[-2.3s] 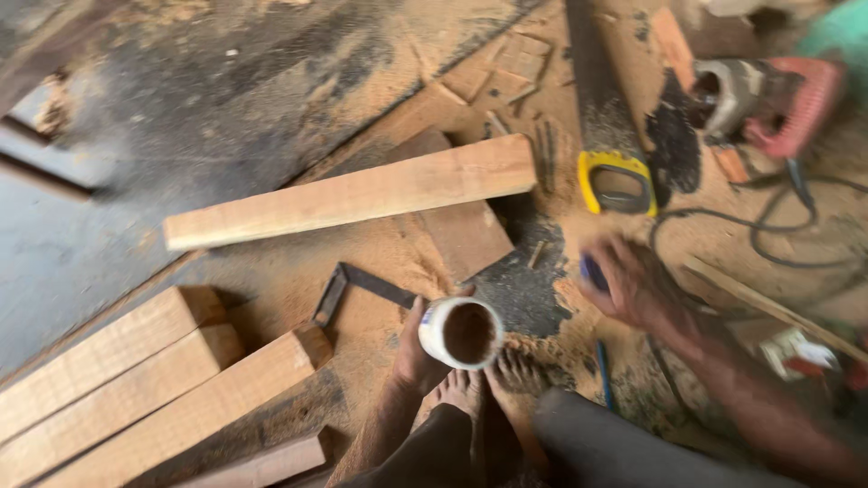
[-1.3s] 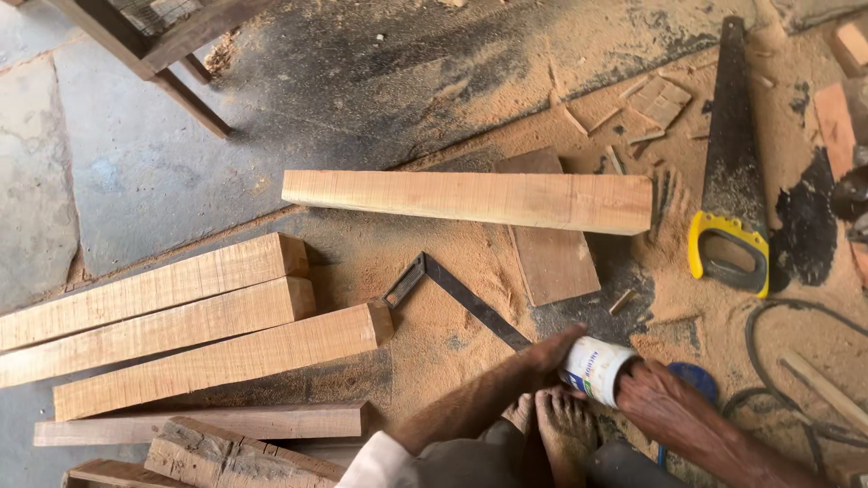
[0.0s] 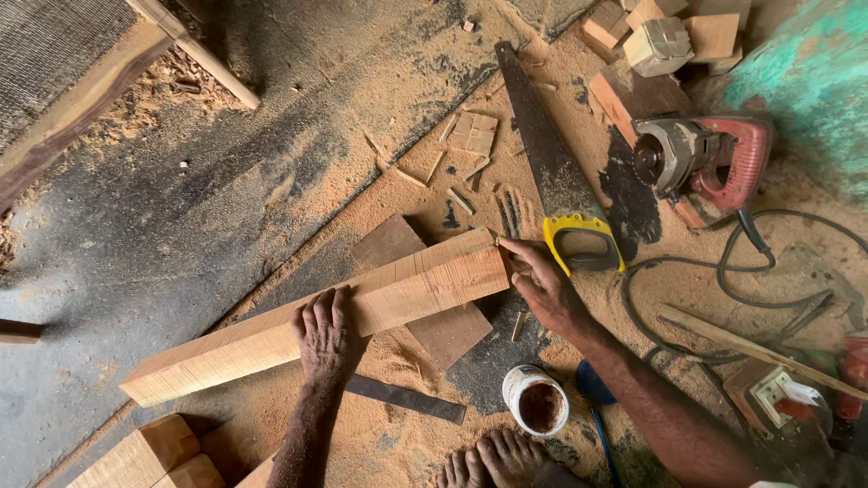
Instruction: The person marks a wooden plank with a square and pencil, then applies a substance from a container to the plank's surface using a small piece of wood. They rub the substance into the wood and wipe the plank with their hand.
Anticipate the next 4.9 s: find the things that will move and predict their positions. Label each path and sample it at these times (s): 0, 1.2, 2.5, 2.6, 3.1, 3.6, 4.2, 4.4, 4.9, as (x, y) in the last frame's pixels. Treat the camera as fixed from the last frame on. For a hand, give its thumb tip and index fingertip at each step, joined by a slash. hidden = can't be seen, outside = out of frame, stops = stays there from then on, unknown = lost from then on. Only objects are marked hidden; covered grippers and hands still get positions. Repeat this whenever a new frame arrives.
long tapered wooden plank: (323, 320) (324, 321) (325, 325) (324, 334) stops
left hand: (370, 330)/(339, 286) (362, 324)/(351, 300) (381, 341)/(348, 309) (388, 350)/(347, 315) (390, 353)/(350, 316) (386, 354)/(349, 314) (399, 347)/(358, 291) stops
right hand: (520, 276)/(506, 243) (528, 289)/(513, 261) (490, 317)/(478, 302) (473, 336)/(459, 327) (527, 351)/(518, 341) (523, 359)/(516, 338) (527, 339)/(520, 301) (521, 347)/(517, 300) (511, 358)/(510, 337)

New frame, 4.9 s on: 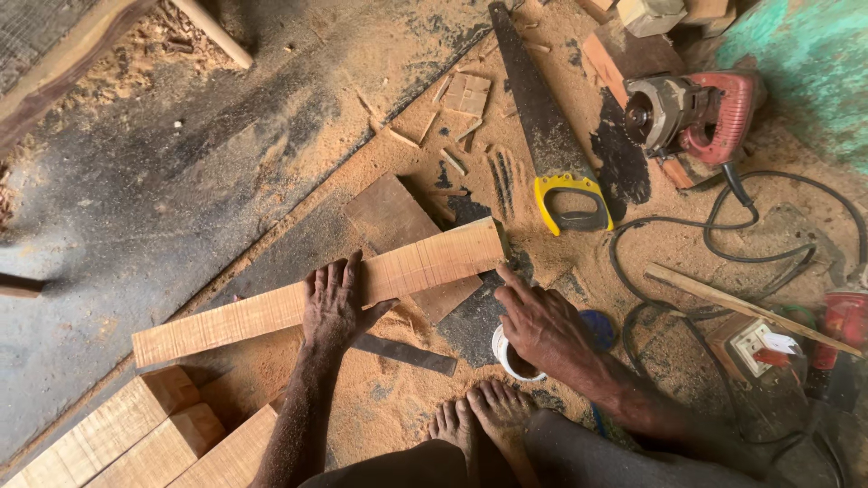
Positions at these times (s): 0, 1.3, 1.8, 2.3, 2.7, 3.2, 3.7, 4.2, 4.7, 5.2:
long tapered wooden plank: (321, 298) (321, 302) (322, 296) (321, 294) (319, 304) (338, 315) (321, 285) (322, 282) (320, 290) (323, 282)
left hand: (395, 306)/(353, 253) (394, 306)/(352, 254) (395, 304)/(356, 251) (397, 302)/(355, 250) (392, 313)/(352, 264) (406, 327)/(369, 271) (394, 282)/(359, 247) stops
right hand: (505, 315)/(504, 295) (502, 325)/(527, 318) (496, 342)/(516, 315) (505, 324)/(523, 298) (527, 316)/(533, 289) (560, 299)/(555, 275) (538, 274)/(526, 244) (528, 271)/(509, 248) (531, 279)/(516, 256) (528, 280)/(509, 259)

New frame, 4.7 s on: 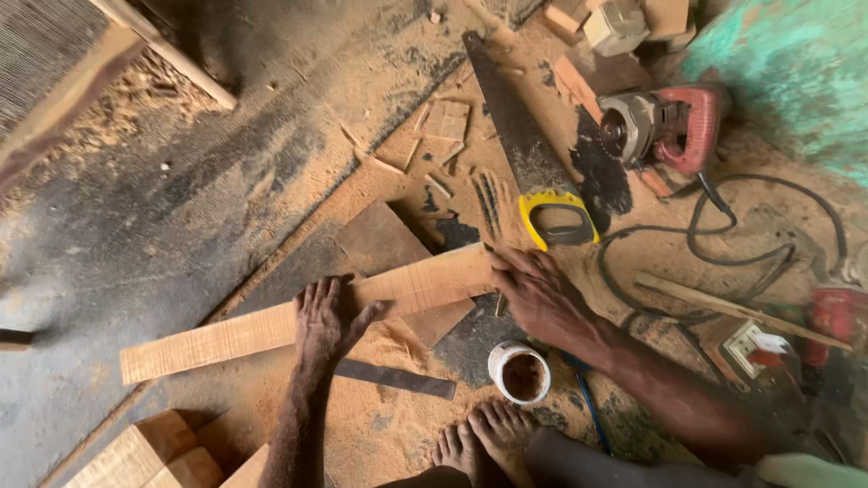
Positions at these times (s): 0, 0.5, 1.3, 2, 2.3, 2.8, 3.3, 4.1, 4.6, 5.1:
long tapered wooden plank: (312, 319) (316, 310) (327, 306) (317, 299) (301, 295) (295, 295) (306, 294) (308, 287) (303, 292) (301, 289)
left hand: (385, 301)/(349, 271) (382, 300)/(348, 271) (422, 306)/(380, 245) (414, 296)/(377, 243) (402, 279)/(372, 235) (394, 264)/(376, 235) (383, 251)/(373, 243) (481, 287)/(473, 262) (443, 287)/(414, 218) (441, 283)/(411, 215)
right hand: (520, 292)/(504, 271) (517, 293)/(497, 274) (543, 248)/(543, 226) (538, 245)/(533, 219) (481, 249)/(463, 226) (457, 272)/(440, 241) (484, 268)/(508, 208) (544, 274)/(550, 235) (551, 283)/(518, 253) (469, 238)/(478, 194)

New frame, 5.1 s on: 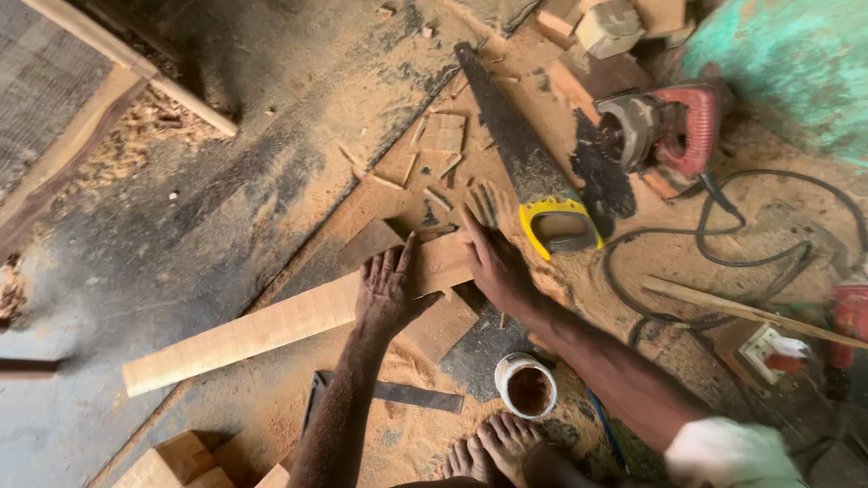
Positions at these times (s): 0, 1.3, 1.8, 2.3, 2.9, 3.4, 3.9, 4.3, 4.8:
long tapered wooden plank: (301, 316) (272, 334) (262, 345) stops
left hand: (442, 301)/(407, 236) (345, 339)/(289, 300) (349, 343)/(291, 306) (350, 344)/(288, 307) (354, 349)/(289, 306) (358, 345)/(291, 303) (450, 337)/(426, 285) (363, 341)/(304, 295) (370, 346)/(313, 294)
right hand: (465, 256)/(470, 212) (433, 306)/(436, 252) (398, 319)/(391, 273) (399, 324)/(397, 277) (399, 324)/(390, 278) (442, 280)/(420, 264) (521, 266)/(517, 238) (515, 284)/(508, 252) (424, 298)/(390, 279)

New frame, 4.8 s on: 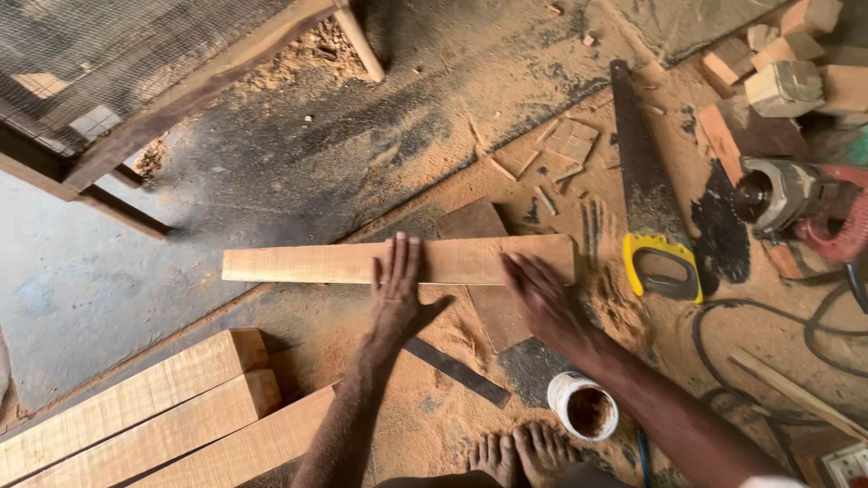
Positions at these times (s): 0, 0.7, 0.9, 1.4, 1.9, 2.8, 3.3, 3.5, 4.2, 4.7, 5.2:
long tapered wooden plank: (399, 262) (399, 262) (399, 262) (399, 262) (399, 262) (410, 247) (412, 240) (417, 255) (433, 245) (411, 249) (416, 251)
left hand: (455, 305)/(420, 239) (563, 334)/(542, 263) (497, 313)/(460, 247) (490, 296)/(464, 234) (461, 303)/(431, 235) (462, 291)/(430, 225) (442, 272)/(420, 220) (456, 297)/(427, 247) (481, 268)/(459, 208) (654, 296)/(665, 227) (505, 260)/(479, 193)
right hand: (525, 278)/(502, 248) (571, 301)/(576, 255) (571, 299)/(577, 251) (609, 297)/(632, 250) (522, 301)/(536, 245) (498, 248)/(499, 213) (633, 240)/(625, 225) (657, 245)/(644, 235) (597, 249)/(614, 209) (679, 294)/(704, 262) (618, 249)/(627, 210)

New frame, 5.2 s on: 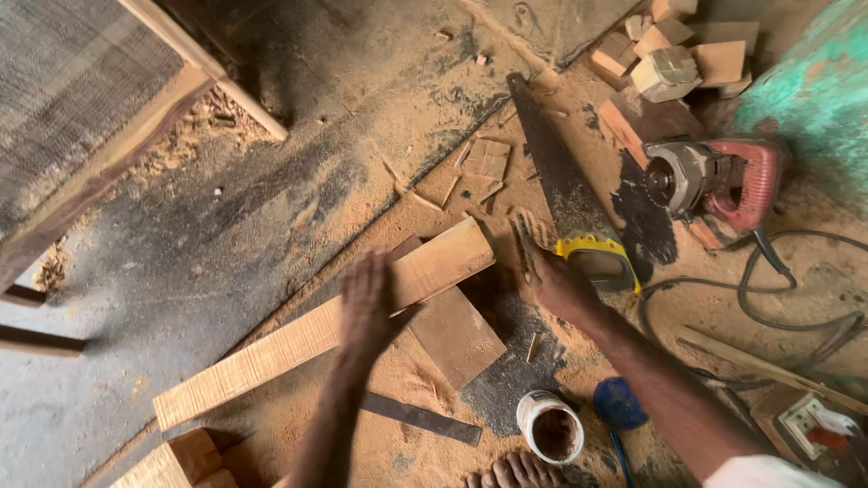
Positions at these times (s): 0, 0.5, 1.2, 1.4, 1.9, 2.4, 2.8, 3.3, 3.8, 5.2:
long tapered wooden plank: (328, 325) (328, 346) (322, 357) (332, 353) (319, 364) stops
small thin wooden stick: (532, 347) (532, 347) (532, 347) (533, 354) (506, 298) (498, 294) (495, 303) (486, 327) (532, 352) hidden
left hand: (426, 310)/(385, 250) (381, 355)/(344, 309) (385, 362)/(346, 307) (386, 360)/(350, 306) (421, 355)/(382, 294) (426, 351)/(386, 293) (426, 350)/(386, 293) (425, 354)/(386, 294) (445, 350)/(406, 292) (403, 358)/(363, 306)
right hand: (533, 275)/(532, 236) (538, 266)/(539, 240) (569, 319)/(559, 293) (552, 357)/(531, 346) (518, 311)/(520, 300) (507, 302)/(510, 294) (501, 315)/(503, 303) (496, 324)/(498, 322) (540, 361)/(549, 355) (506, 348)/(521, 296)

